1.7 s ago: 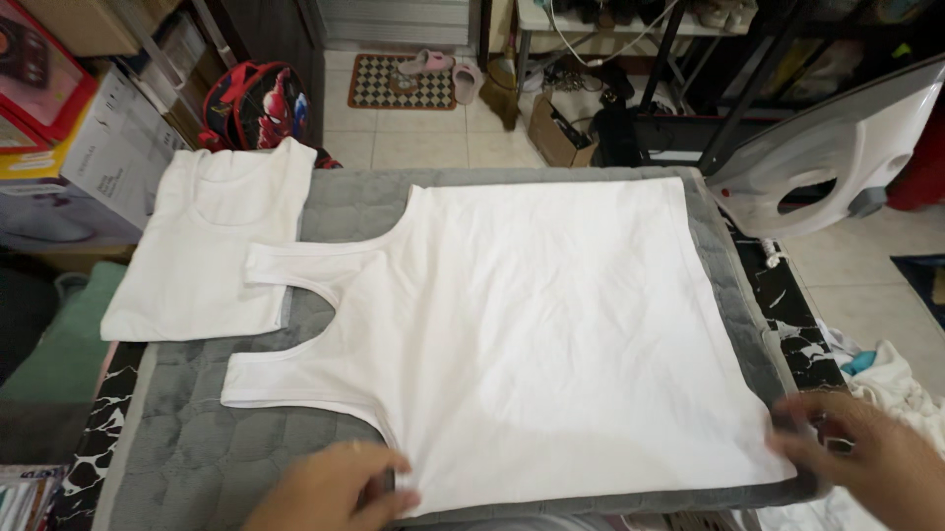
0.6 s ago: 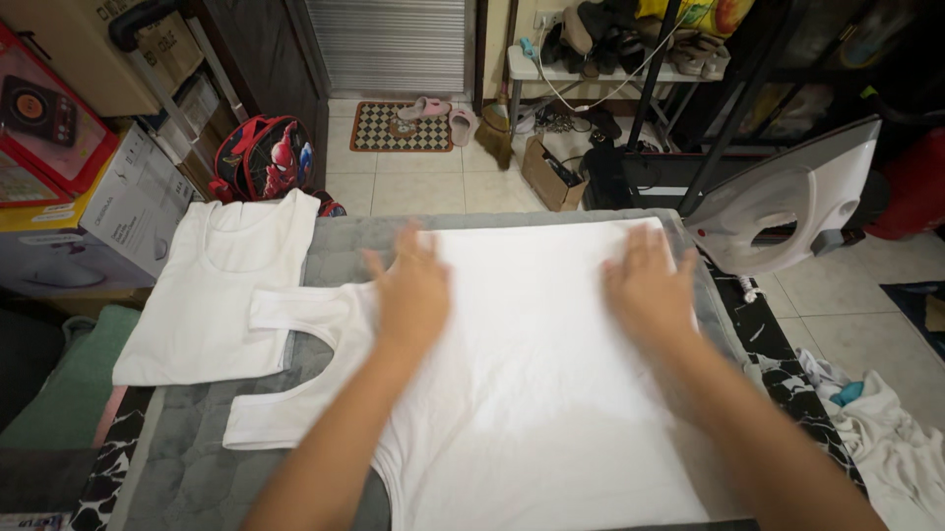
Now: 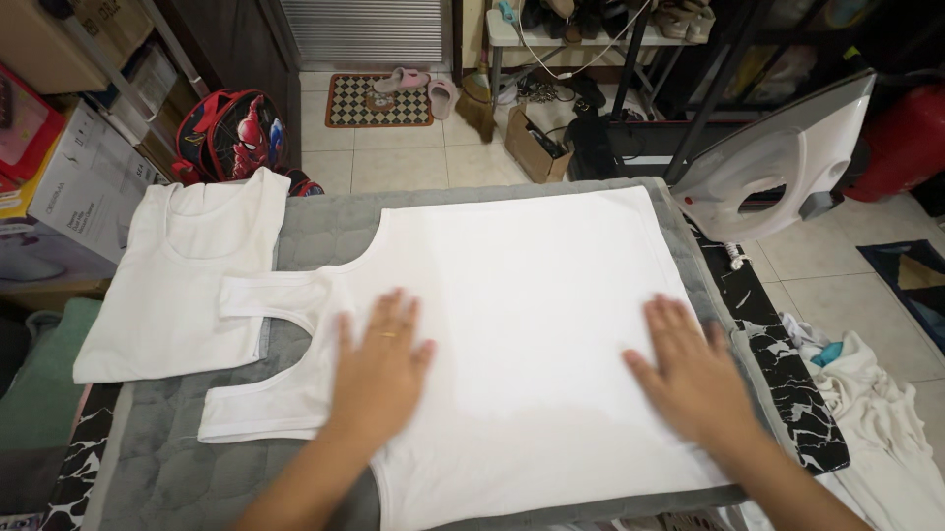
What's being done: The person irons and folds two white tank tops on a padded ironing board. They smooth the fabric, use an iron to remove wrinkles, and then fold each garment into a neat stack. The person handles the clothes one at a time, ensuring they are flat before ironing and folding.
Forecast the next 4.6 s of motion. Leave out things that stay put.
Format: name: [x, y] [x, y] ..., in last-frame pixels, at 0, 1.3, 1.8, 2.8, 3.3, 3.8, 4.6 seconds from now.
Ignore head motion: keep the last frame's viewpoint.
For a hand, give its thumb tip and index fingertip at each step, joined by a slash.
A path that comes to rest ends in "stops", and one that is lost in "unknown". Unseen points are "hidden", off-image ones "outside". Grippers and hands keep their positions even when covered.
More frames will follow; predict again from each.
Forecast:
white tank top with red label: [509, 354] [511, 350] [502, 330] [500, 325] [498, 331] [517, 335] [506, 341]
left hand: [429, 344]/[411, 299] [207, 403]/[183, 388] [245, 279]/[212, 281] [244, 304]/[221, 309] [233, 385]/[213, 408] [240, 385]/[216, 400] [444, 326]/[429, 300]
right hand: [626, 351]/[651, 297] [507, 378]/[472, 342] [416, 340]/[398, 300] [452, 345]/[452, 351] [313, 376]/[315, 313] [422, 311]/[426, 252] [818, 177]/[854, 183]

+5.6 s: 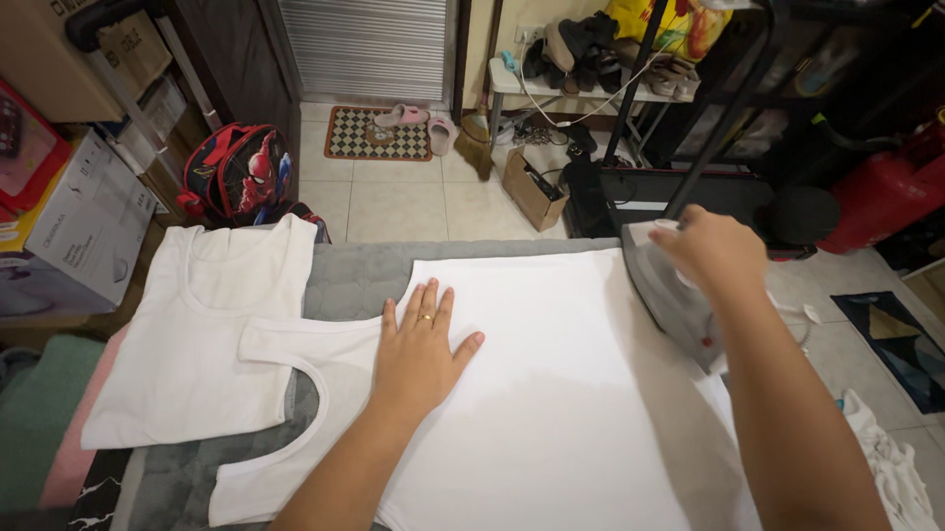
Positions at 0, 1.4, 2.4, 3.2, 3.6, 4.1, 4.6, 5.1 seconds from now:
white and grey clothes iron: [682, 292] [608, 289] [576, 309] [502, 297] [599, 350] [363, 354] [606, 383] [507, 400]
left hand: [479, 336]/[445, 289] [469, 337]/[436, 289] [468, 328]/[429, 278] [452, 330]/[410, 277] [293, 337]/[251, 306] [263, 319]/[245, 326] [263, 317]/[245, 324] [244, 437]/[199, 466]
right hand: [655, 237]/[687, 232] [582, 248]/[608, 232] [550, 283]/[577, 257] [481, 263]/[509, 239] [597, 338]/[612, 308] [332, 350]/[346, 311] [614, 362]/[626, 326] [509, 390]/[514, 343]

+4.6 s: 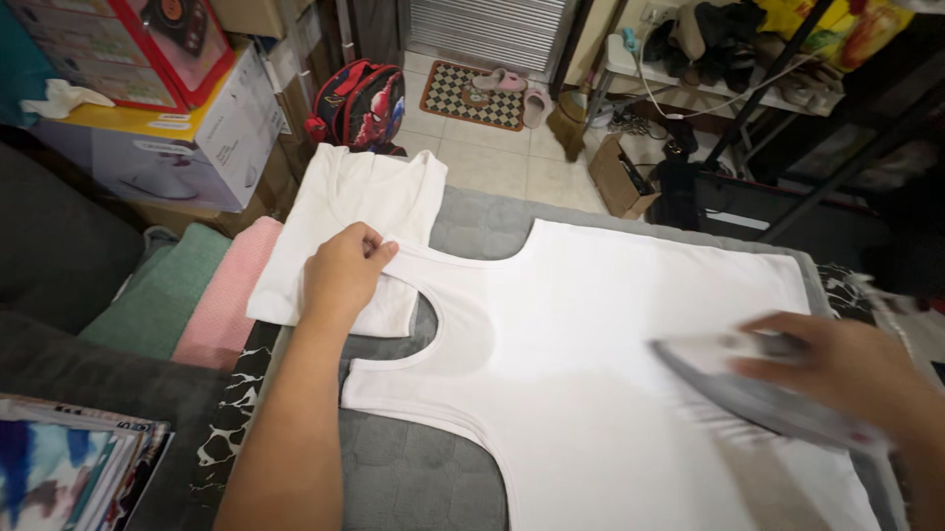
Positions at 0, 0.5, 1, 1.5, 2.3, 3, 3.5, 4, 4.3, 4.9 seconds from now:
white tank top with red label: [613, 376] [611, 399] [621, 423] [618, 391] [609, 381] [638, 398] [614, 408] [615, 405] [621, 429] [621, 391]
white and grey clothes iron: [768, 386] [662, 371] [557, 380] [592, 399] [648, 429] [670, 478] outside [693, 515] [550, 366] [758, 486]
left hand: [395, 249]/[376, 252] [371, 352]/[329, 367] [343, 374]/[321, 396] [358, 385]/[335, 411] [352, 382]/[329, 405] outside outside outside outside [546, 334]/[543, 321]
right hand: [734, 374]/[750, 341] [628, 372]/[636, 329] [527, 376]/[534, 328] unknown

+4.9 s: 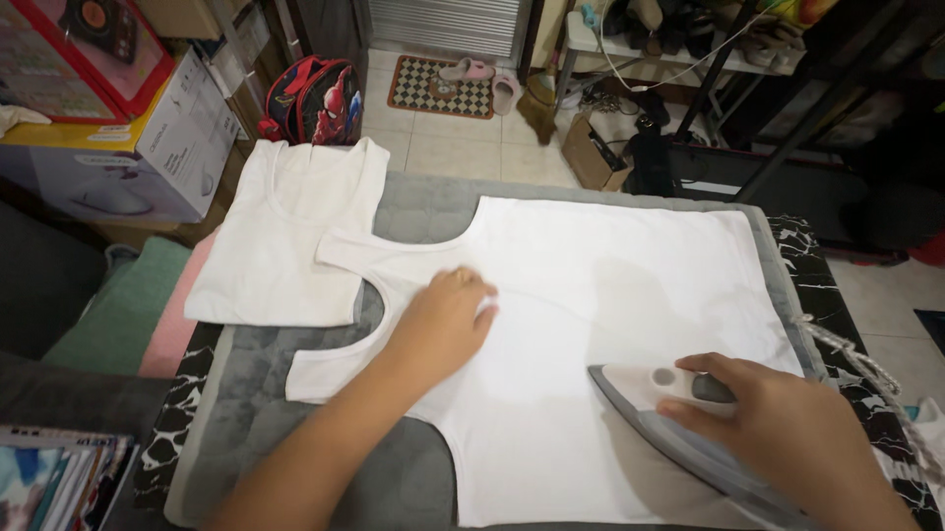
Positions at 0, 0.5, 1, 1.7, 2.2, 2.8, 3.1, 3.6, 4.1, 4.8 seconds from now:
white and grey clothes iron: [694, 428] [577, 322] [590, 271] [661, 257] [794, 273] [909, 206] [909, 222] stops
left hand: [492, 308]/[490, 295] [494, 193]/[486, 193] [493, 200]/[484, 194] [575, 263]/[560, 222] [576, 267]/[557, 221] [567, 267]/[549, 220] [566, 266]/[548, 219] [564, 266]/[548, 220] [563, 266]/[546, 220] [561, 262]/[542, 215]
right hand: [655, 409]/[682, 378] [540, 298]/[570, 273] [544, 236]/[581, 220] [624, 211]/[663, 194] [769, 219]/[821, 211] outside [918, 248]/outside [934, 254]/outside [836, 229]/[868, 219] [717, 211]/[728, 207]

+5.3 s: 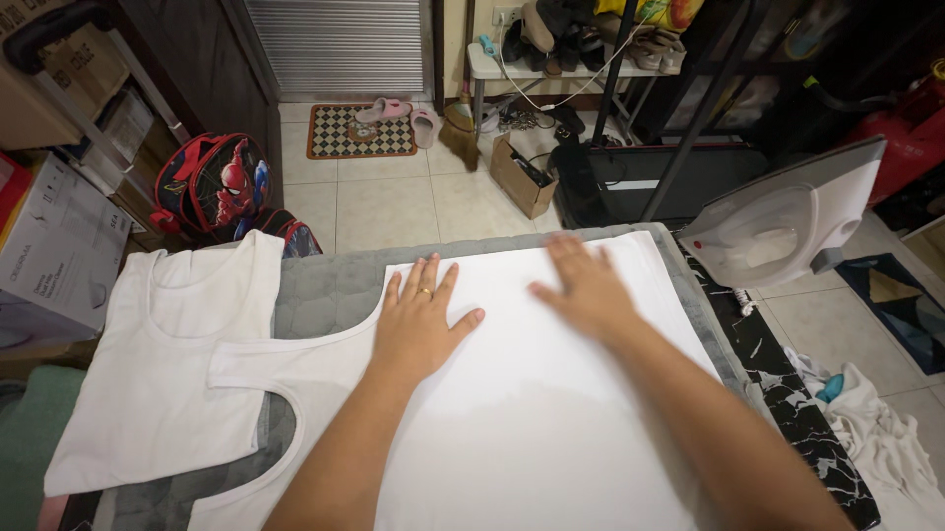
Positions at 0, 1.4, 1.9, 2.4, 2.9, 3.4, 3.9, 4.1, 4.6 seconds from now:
white tank top with red label: [502, 398] [524, 442] [517, 436] [524, 446] [515, 445] [496, 414] [481, 424] [491, 415] [487, 409]
left hand: [481, 314]/[451, 265] [435, 413]/[425, 391] [476, 360]/[460, 317] [421, 447]/[423, 410] outside [406, 433]/[398, 417] [424, 429]/[411, 400] [506, 425]/[501, 377] [437, 421]/[418, 364]
right hand: [532, 288]/[550, 241] [685, 351]/[667, 330] [539, 346]/[550, 295] [703, 388]/[713, 346] [785, 524]/[780, 506] [709, 370]/[712, 348] [677, 374]/[684, 342] [553, 416]/[545, 390] [641, 370]/[642, 323]

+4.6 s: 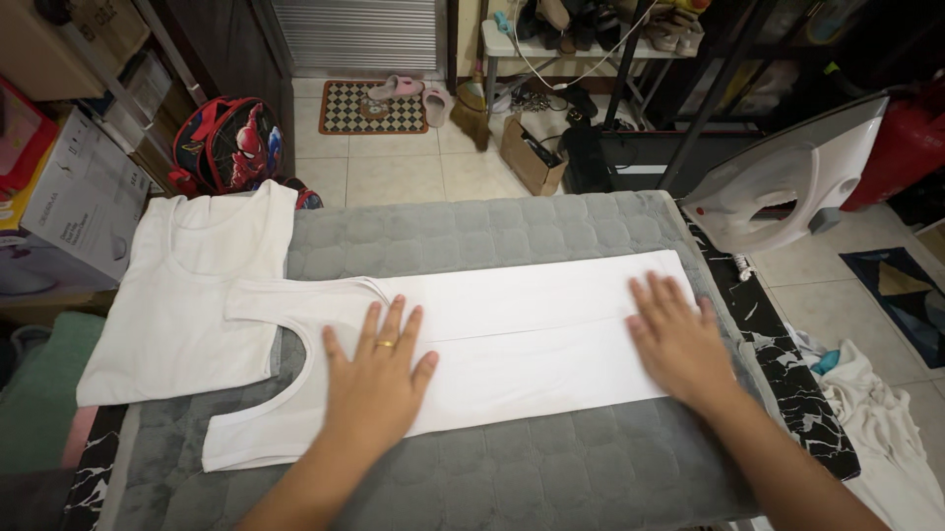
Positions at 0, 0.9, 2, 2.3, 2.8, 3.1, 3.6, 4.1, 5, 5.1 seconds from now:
white tank top with red label: [480, 347] [418, 348] [379, 355] [442, 327] [493, 328] [494, 336] [485, 340] [472, 391] [235, 283] [227, 288]
left hand: [433, 356]/[417, 305] [466, 315]/[477, 291] [340, 349]/[384, 337] [345, 261]/[473, 255] [440, 282]/[466, 278] [424, 298]/[418, 267] [429, 366]/[398, 299] [365, 452]/[378, 355] [143, 344]/[137, 296] [133, 346]/[119, 297]
right hand: [629, 319]/[633, 276] [513, 306]/[491, 278] [480, 323]/[477, 259] [504, 321]/[475, 245] [515, 472]/[478, 456] [538, 327]/[537, 304] [553, 330]/[551, 287] [557, 391]/[539, 324] [298, 324]/[293, 266] [300, 325]/[297, 265]

